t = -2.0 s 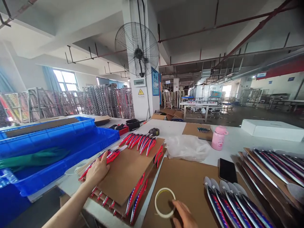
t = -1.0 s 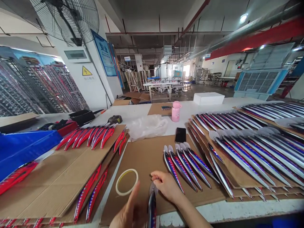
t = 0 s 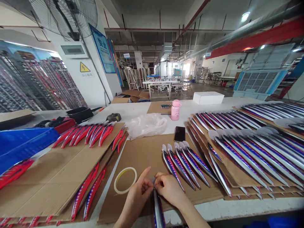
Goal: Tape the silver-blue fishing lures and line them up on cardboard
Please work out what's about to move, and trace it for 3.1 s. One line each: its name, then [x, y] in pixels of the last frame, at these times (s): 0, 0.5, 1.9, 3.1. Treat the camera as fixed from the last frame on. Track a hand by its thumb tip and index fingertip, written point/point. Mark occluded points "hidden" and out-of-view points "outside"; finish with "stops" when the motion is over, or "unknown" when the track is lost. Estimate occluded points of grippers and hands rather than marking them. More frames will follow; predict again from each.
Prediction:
left hand: [151, 187]/[150, 170] [150, 187]/[153, 182] [151, 187]/[153, 188] [153, 188]/[154, 193]

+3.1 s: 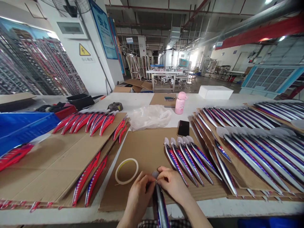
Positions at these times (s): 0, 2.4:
silver-blue fishing lure with red belly: [161, 205] [169, 165]
left hand: [154, 181]/[155, 186] [103, 210]/[105, 192]
right hand: [161, 182]/[158, 187] [129, 187]/[125, 191]

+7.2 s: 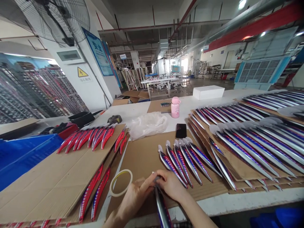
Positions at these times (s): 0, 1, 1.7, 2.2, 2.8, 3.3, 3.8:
right hand: [159, 181]/[153, 181] [159, 179]/[155, 182] [161, 185]/[159, 189] [161, 186]/[160, 189] [162, 187]/[158, 191] [161, 187]/[157, 191] [162, 187]/[156, 183]

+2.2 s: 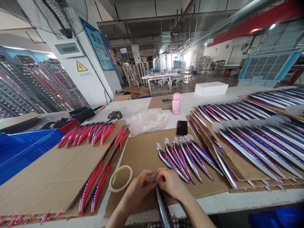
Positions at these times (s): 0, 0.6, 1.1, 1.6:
left hand: [153, 187]/[154, 177] [152, 184]/[152, 187] [151, 183]/[153, 179] [153, 185]/[154, 189]
right hand: [160, 183]/[159, 186] [161, 184]/[157, 188] [160, 184]/[156, 188] [161, 184]/[156, 180]

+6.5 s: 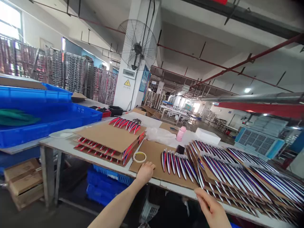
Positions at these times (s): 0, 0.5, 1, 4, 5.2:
silver-blue fishing lure with red belly: [137, 129] [137, 129] [137, 129] [150, 176] [152, 176]
left hand: [152, 169]/[154, 169] [147, 172]/[153, 172] [129, 167]/[130, 162] [144, 173]/[144, 160] [151, 162]/[150, 163]
right hand: [198, 199]/[194, 194] [167, 172]/[164, 171] [140, 162]/[138, 163] [154, 164]/[149, 160] [154, 165]/[152, 166]

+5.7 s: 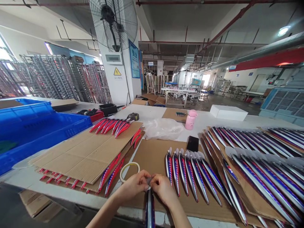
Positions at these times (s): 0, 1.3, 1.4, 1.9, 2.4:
left hand: [147, 188]/[150, 181] [147, 184]/[148, 186] [147, 185]/[149, 188] stops

